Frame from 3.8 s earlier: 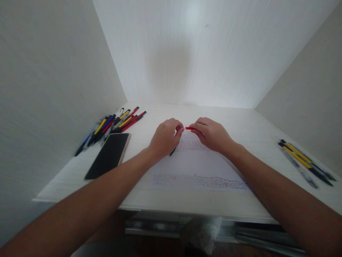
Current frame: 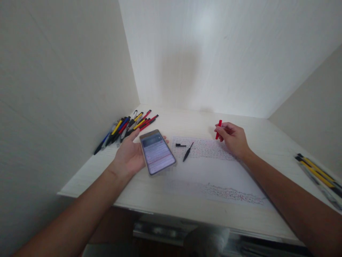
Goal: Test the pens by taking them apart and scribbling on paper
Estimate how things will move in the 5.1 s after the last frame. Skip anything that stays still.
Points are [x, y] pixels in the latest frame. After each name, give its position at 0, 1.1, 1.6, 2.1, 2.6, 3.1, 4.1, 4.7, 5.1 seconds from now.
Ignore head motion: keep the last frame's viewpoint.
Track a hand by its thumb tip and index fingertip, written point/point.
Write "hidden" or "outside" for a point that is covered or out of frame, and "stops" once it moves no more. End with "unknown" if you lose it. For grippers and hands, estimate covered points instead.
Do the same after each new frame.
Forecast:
smartphone: [157, 151] [146, 152] [147, 151] stops
red pen: [219, 130] [217, 130] [217, 129] [218, 129] [215, 127] [217, 130] [216, 130] [213, 133] [203, 139]
black pen grip with refill: [188, 152] [188, 152] [188, 152] [188, 152] [192, 148] [199, 145] [201, 144] [200, 143] [193, 136]
left hand: [143, 131]/[160, 133] [155, 138]/[157, 141] unknown
right hand: [216, 128]/[215, 129] [215, 128]/[214, 129] [215, 127]/[215, 129] [216, 128]/[214, 128] [213, 130]/[211, 129] [214, 132]/[210, 130] [214, 131]/[208, 130] [216, 133]/[206, 131] [205, 141]/[198, 138]

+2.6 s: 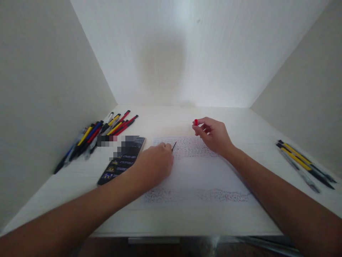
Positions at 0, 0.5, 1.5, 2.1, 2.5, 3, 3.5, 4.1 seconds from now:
red pen: [197, 124] [198, 127] [197, 127] [195, 130] [184, 138] [186, 137] [184, 147] [181, 154]
black pen grip with refill: [173, 149] [181, 146] [182, 144] [181, 144] [172, 136] [172, 136] [173, 138] [173, 140]
left hand: [175, 155]/[171, 161] [177, 149]/[178, 153] [177, 150]/[178, 151] [176, 148]/[177, 148] [170, 134]/[163, 135] [167, 128]/[165, 137] [170, 132]/[171, 132] [176, 135]/[177, 139]
right hand: [194, 127]/[192, 125] [195, 128]/[192, 127] [195, 127]/[190, 127] [198, 130]/[188, 128] [186, 140]/[179, 137] [187, 139]/[184, 137] [180, 147]/[182, 152] [178, 149]/[182, 161]

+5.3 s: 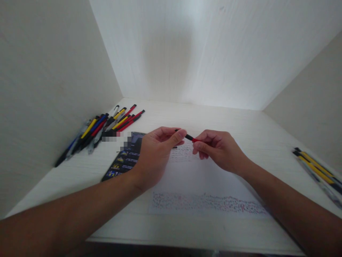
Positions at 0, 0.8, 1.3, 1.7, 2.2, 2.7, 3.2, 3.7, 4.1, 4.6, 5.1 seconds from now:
red pen: [196, 141] [197, 141] [206, 155] [208, 170] [216, 200] [185, 139] [193, 146] [197, 152] [199, 157] [224, 190] [254, 171]
black pen cap with clip: [175, 148] [175, 148] [175, 148] [175, 148] [171, 145] [209, 138] [213, 148] [216, 160] [218, 170] hidden hidden
left hand: [185, 133]/[184, 133] [187, 132]/[186, 132] [200, 141]/[203, 139] [222, 176]/[212, 170] [235, 212]/[215, 199] [183, 131]/[184, 138] [196, 144]/[193, 150] [198, 145]/[195, 153] [199, 148]/[200, 158] [225, 175]/[226, 182] outside/[228, 211]
right hand: [193, 144]/[195, 149] [194, 144]/[197, 158] [204, 154]/[206, 173] [203, 133]/[198, 143] [168, 148]/[164, 150] [208, 136]/[207, 136] [220, 150]/[219, 147] [218, 166]/[219, 158] [220, 179]/[213, 167] [208, 212]/[203, 164] [227, 158]/[221, 163]

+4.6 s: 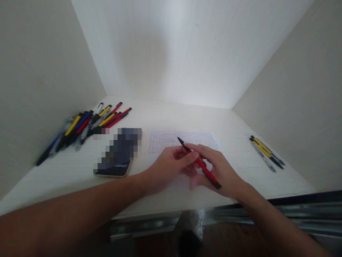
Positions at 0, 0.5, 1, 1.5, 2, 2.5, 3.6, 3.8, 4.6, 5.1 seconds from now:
red pen: [200, 163] [221, 150] [206, 143] [208, 146] [208, 146] [208, 147] [209, 146] [209, 146] [213, 144] [235, 159]
scribbled sheet of paper: [184, 158] [184, 158] [184, 158] [184, 158] [184, 158] [184, 158] [184, 158] [184, 158] [184, 158] [195, 156]
left hand: [200, 151]/[202, 159] [208, 213]/[205, 182] [203, 216]/[201, 177] [199, 216]/[201, 174] [200, 216]/[201, 174] [199, 216]/[201, 175] [200, 213]/[201, 174] [201, 213]/[201, 174] [198, 213]/[200, 175] [191, 178]/[190, 169]
right hand: [189, 181]/[185, 147] [204, 143]/[200, 149] [187, 144]/[187, 147] [188, 147]/[189, 152] [188, 148]/[190, 153] [189, 148]/[189, 153] [190, 148]/[190, 153] [190, 148]/[190, 153] [192, 143]/[194, 149] [207, 158]/[209, 164]

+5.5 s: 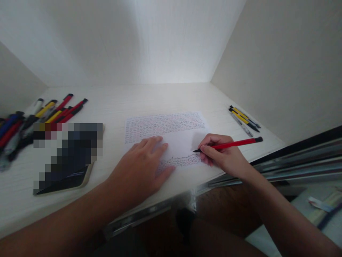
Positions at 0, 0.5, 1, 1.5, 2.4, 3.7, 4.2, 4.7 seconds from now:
red pen: [229, 145] [226, 154] [206, 163] [207, 163] hidden [232, 125] [225, 125] [232, 130]
left hand: [172, 165]/[168, 151] [157, 160]/[165, 153] [159, 163]/[165, 155] [160, 163]/[163, 155] [161, 163]/[166, 152] [66, 116]/[60, 120] unknown
right hand: [199, 146]/[202, 152] [193, 155]/[194, 159] [182, 166]/[185, 173] [181, 166]/[184, 174] unknown

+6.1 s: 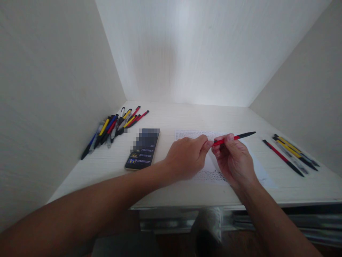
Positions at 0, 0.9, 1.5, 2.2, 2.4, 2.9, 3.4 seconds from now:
red pen: [231, 138] [228, 141] [225, 150] [232, 153] [231, 154] [235, 157] [232, 156]
left hand: [210, 141]/[202, 150] [183, 142]/[177, 145] [211, 151]/[205, 148] [213, 159]/[202, 156] [215, 159]/[201, 157] [218, 160]/[202, 169] [218, 160]/[209, 159]
right hand: [230, 131]/[220, 139] [229, 148]/[219, 142] [232, 146]/[232, 150] [247, 139]/[244, 168] [239, 142]/[242, 168] [240, 144]/[243, 170] [239, 144]/[237, 170]

